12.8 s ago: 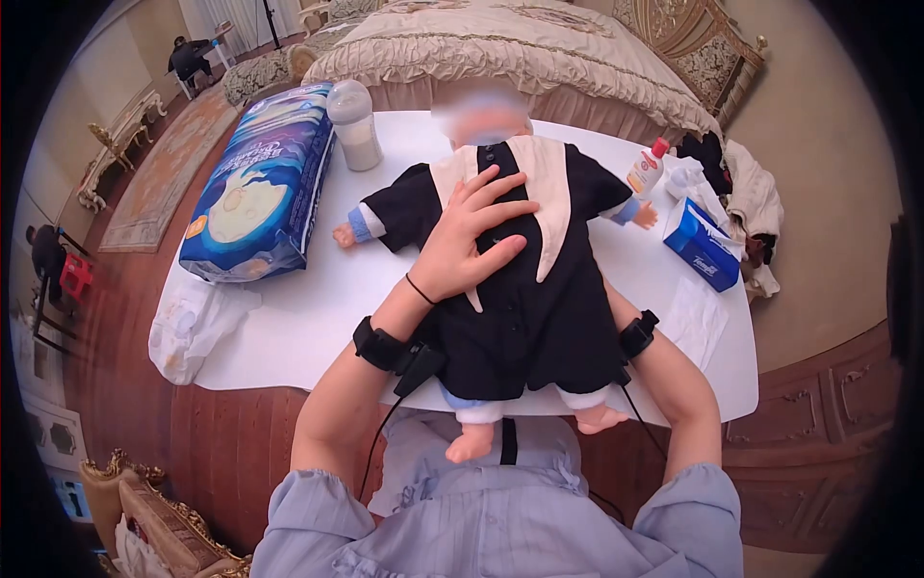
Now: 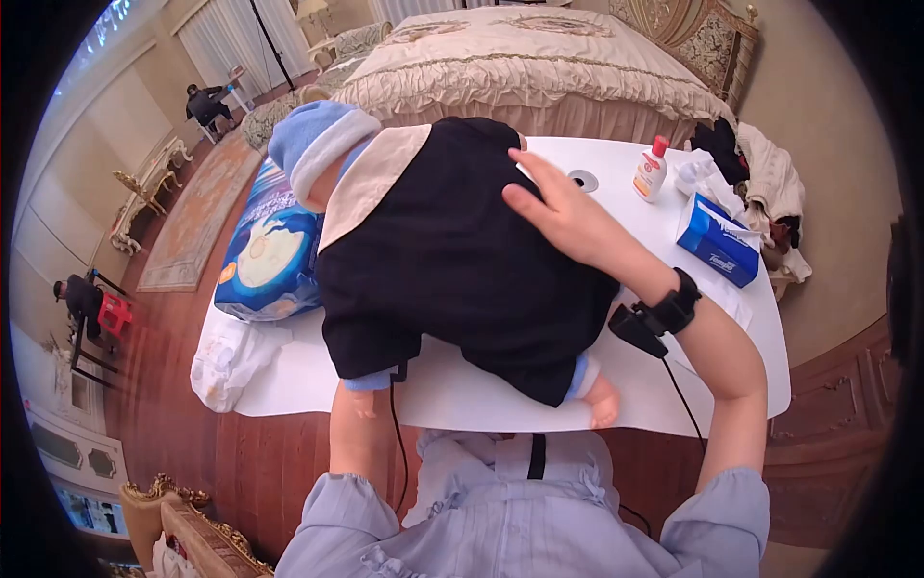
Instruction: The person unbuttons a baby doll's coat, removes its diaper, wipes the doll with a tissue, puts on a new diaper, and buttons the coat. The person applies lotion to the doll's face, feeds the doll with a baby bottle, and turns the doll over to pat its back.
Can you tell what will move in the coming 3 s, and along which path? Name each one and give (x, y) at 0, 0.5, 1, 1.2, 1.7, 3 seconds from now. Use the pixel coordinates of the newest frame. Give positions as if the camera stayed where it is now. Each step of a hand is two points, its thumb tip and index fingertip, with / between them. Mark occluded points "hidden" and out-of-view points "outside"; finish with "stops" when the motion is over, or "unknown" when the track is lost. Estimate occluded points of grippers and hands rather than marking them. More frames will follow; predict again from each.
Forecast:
baby doll in black coat: (450, 249) (460, 199) (484, 91) (442, 170) (514, 266) (503, 296)
right hand: (510, 196)/(519, 158) (494, 142)/(520, 71) (492, 52)/(471, 11) (467, 0)/outside (532, 125)/(512, 120) (586, 229)/(557, 243)

